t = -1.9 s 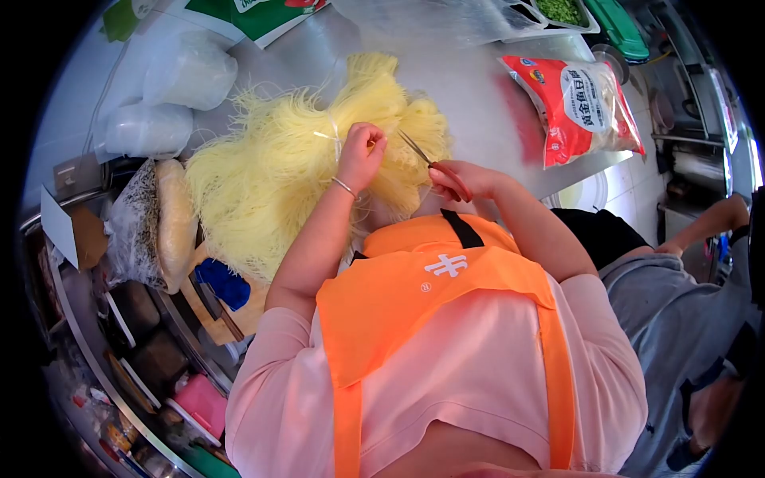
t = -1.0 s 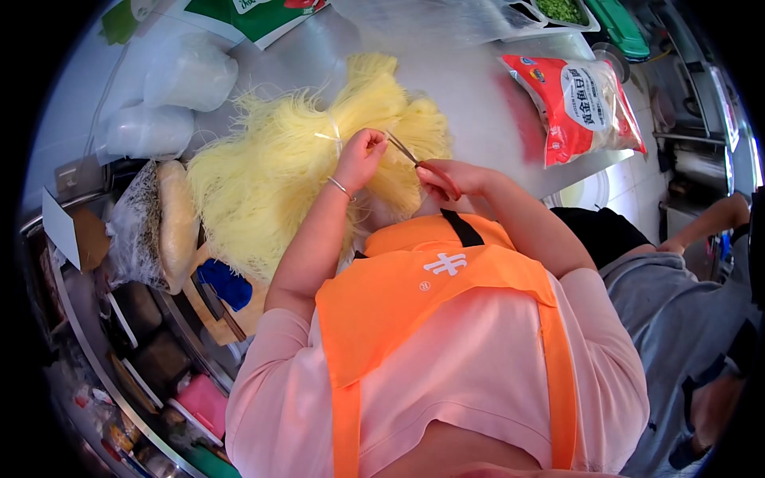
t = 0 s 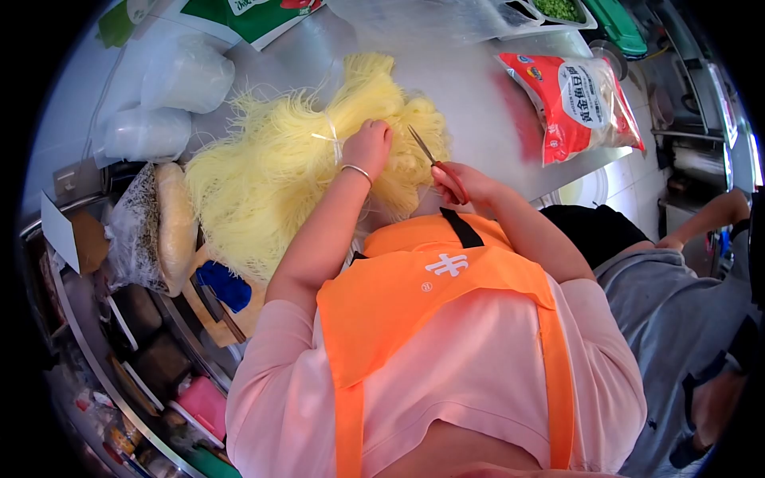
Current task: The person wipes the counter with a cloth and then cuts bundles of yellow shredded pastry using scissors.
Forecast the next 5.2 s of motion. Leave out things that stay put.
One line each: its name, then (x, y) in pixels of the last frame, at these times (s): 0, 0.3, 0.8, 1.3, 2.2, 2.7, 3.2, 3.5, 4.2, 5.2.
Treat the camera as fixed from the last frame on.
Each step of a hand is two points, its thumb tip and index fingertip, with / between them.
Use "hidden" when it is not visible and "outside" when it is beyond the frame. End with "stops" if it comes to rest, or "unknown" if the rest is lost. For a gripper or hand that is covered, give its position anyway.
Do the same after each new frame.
red-handled scissors: (434, 163) (433, 163) (431, 164) (423, 164) (406, 170) (436, 171) (428, 166) (420, 162) (434, 164) (434, 167)
left hand: (391, 130)/(385, 128) (396, 133)/(387, 124) (391, 134)/(387, 126) (382, 132)/(374, 128) (386, 151)/(379, 148) (391, 145)/(387, 139) (391, 143)/(388, 139) (391, 148)/(388, 146) (388, 136)/(380, 125) (386, 133)/(381, 129)
right hand: (429, 163)/(437, 183) (429, 162)/(438, 183) (427, 162)/(436, 183) (421, 162)/(430, 185) (401, 170)/(410, 189) (431, 171)/(442, 191) (423, 163)/(434, 186) (417, 162)/(429, 184) (431, 162)/(438, 184) (430, 166)/(438, 188)

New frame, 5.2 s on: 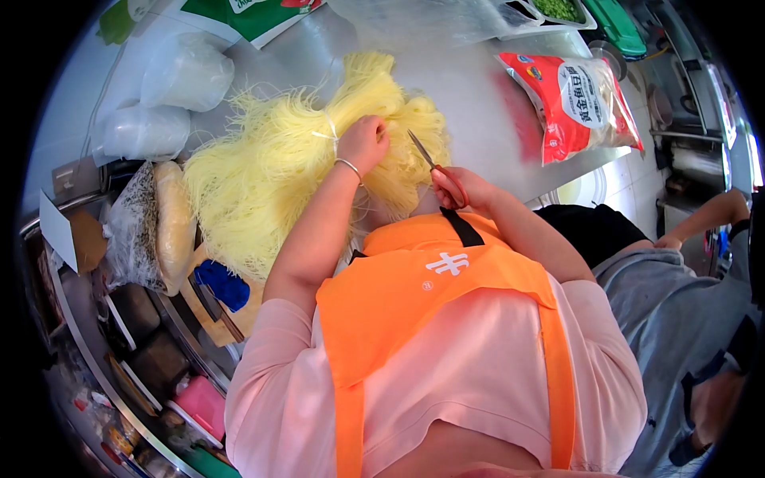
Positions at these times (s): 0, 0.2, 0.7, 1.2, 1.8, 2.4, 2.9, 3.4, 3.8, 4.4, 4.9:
red-handled scissors: (434, 166) (433, 167) (414, 168) (405, 157) (399, 158) (428, 154) (460, 154) (430, 149) (433, 144) (477, 147) (484, 165)
bundle of yellow shredded pastry: (399, 154) (399, 154) (392, 159) (388, 162) (383, 162) (398, 152) (405, 148) (403, 151) (398, 153) (408, 155) (419, 157)
left hand: (386, 132)/(381, 128) (384, 128)/(379, 126) (383, 128)/(374, 124) (382, 139)/(373, 136) (374, 139)/(371, 136) (383, 143)/(378, 135) (386, 141)/(386, 137) (385, 155)/(385, 154) (378, 185)/(376, 185) (384, 176)/(389, 171) (408, 159)/(409, 157)
right hand: (430, 165)/(438, 187) (429, 164)/(435, 186) (413, 165)/(421, 190) (400, 158)/(410, 179) (396, 157)/(406, 183) (422, 155)/(428, 174) (458, 155)/(459, 177) (422, 153)/(418, 168) (423, 145)/(419, 155) (476, 144)/(459, 163) (483, 160)/(467, 180)

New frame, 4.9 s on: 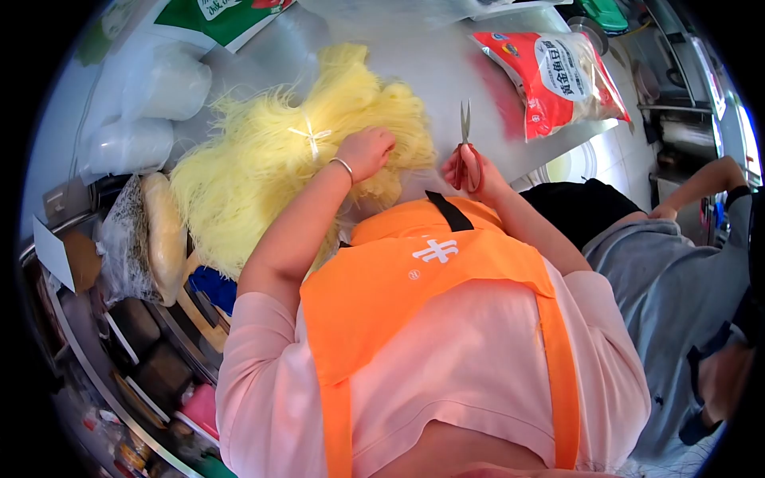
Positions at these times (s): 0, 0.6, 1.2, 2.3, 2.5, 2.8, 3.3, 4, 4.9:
red-handled scissors: (465, 145) (470, 154) (471, 162) (418, 162) (412, 156) (406, 147) (409, 151) (405, 154) (412, 149)
bundle of yellow shredded pastry: (398, 142) (403, 150) (409, 150) (389, 149) (387, 148) (386, 150) (386, 148) (381, 146) (369, 145)
left hand: (388, 146)/(389, 143) (396, 154)/(409, 132) (401, 147)/(407, 134) (392, 121)/(393, 112) (390, 125)/(389, 114) (393, 129)/(394, 118) (379, 119)/(385, 112) (372, 115)/(369, 107) (362, 88)/(371, 104)
right hand: (464, 140)/(449, 162) (466, 150)/(454, 170) (470, 158)/(456, 177) (415, 161)/(411, 188) (412, 155)/(408, 184) (402, 151)/(398, 169) (409, 151)/(403, 175) (405, 155)/(401, 182) (420, 138)/(402, 170)

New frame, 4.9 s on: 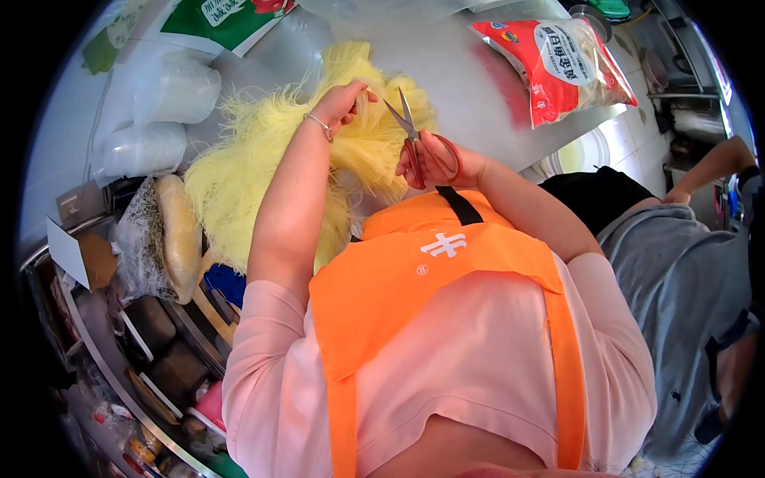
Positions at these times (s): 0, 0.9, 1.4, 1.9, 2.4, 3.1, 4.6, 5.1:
red-handled scissors: (415, 136) (413, 137) (435, 158) (478, 138) (480, 138) (471, 144) (427, 145) (419, 133)
bundle of yellow shredded pastry: (374, 136) (393, 138) (400, 133) (410, 136) (418, 131) (421, 128) (406, 132) (403, 132)
left hand: (364, 82)/(374, 96) (397, 130)/(394, 126) (393, 155)/(396, 143) (403, 124)/(398, 102) (411, 118)/(412, 101) (414, 108)/(415, 96) (401, 97)/(393, 92) (398, 103)/(390, 95)
right hand: (421, 124)/(406, 158) (412, 133)/(419, 166) (433, 157)/(445, 179) (477, 135)/(470, 160) (478, 135)/(471, 160) (469, 141)/(465, 165) (424, 146)/(428, 171) (417, 131)/(415, 162)

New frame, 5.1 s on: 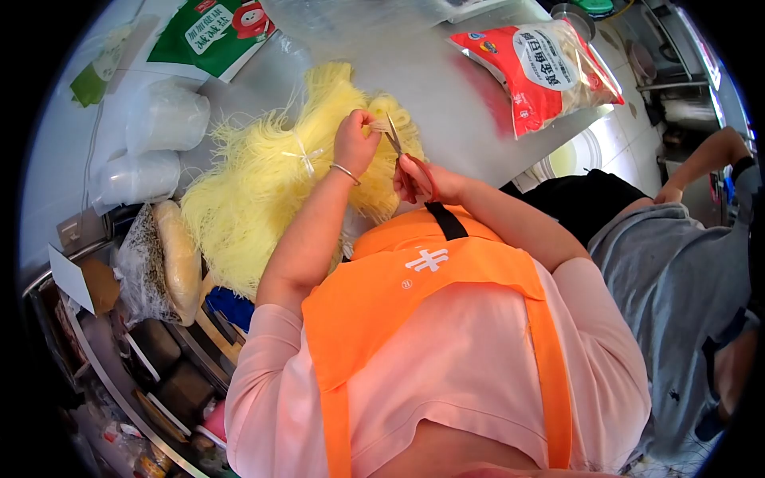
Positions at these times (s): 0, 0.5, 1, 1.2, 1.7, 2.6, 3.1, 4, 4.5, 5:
red-handled scissors: (400, 155) (400, 153) (426, 155) (422, 157) (411, 136) (401, 142) (400, 150) (466, 153) (464, 162) (462, 165)
bundle of yellow shredded pastry: (382, 158) (382, 159) (392, 156) (386, 156) (386, 156) (379, 145) (379, 157) (401, 160) (409, 163) (403, 165)
left hand: (380, 125)/(371, 117) (384, 134)/(377, 126) (382, 151)/(382, 141) (382, 160)/(385, 142) (375, 172)/(393, 148) (390, 122)/(382, 114) (385, 138)/(381, 129) (394, 153)/(390, 152) (400, 154)/(402, 147) (392, 161)/(393, 161)
right hand: (398, 154)/(399, 184) (396, 150)/(398, 174) (428, 147)/(423, 177) (429, 144)/(418, 181) (421, 116)/(392, 152) (398, 137)/(391, 165) (400, 147)/(400, 176) (464, 149)/(454, 172) (461, 159)/(455, 181) (458, 163)/(454, 183)

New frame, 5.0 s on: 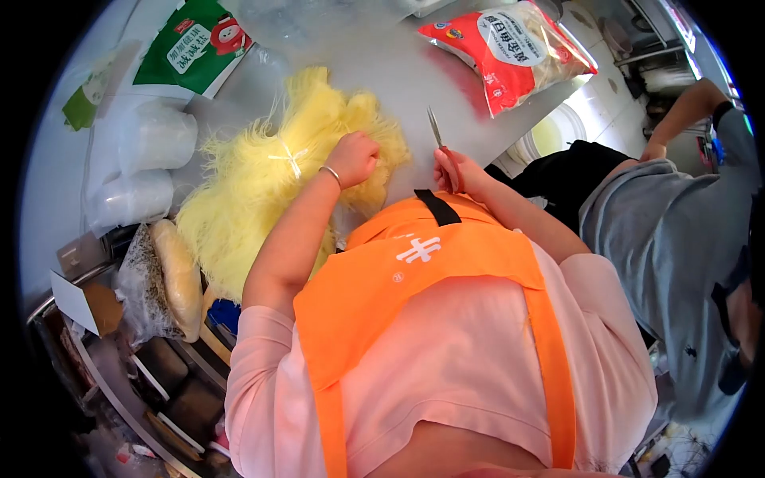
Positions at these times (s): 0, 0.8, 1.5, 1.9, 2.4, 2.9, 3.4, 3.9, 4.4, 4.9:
red-handled scissors: (441, 147) (444, 141) (446, 123) (446, 124) (447, 125) (448, 125) (430, 134) (426, 144) (415, 146) (388, 161)
bundle of yellow shredded pastry: (381, 151) (393, 139) (392, 133) (394, 134) (386, 134) (387, 137) (382, 142) (379, 143) (359, 138) (347, 149)
left hand: (373, 152)/(375, 152) (393, 162)/(382, 149) (383, 159)/(375, 160) (399, 165)/(380, 136) (397, 169)/(382, 134) (395, 172)/(387, 148) (394, 173)/(383, 151) (381, 162)/(372, 143) (363, 146)/(360, 130) (363, 151)/(360, 137)
right hand: (436, 145)/(436, 166) (436, 140)/(437, 157) (443, 122)/(448, 144) (445, 119)/(447, 144) (445, 121)/(446, 144) (446, 122)/(446, 144) (424, 143)/(435, 153) (426, 147)/(433, 157) (418, 146)/(424, 166) (389, 156)/(390, 185)

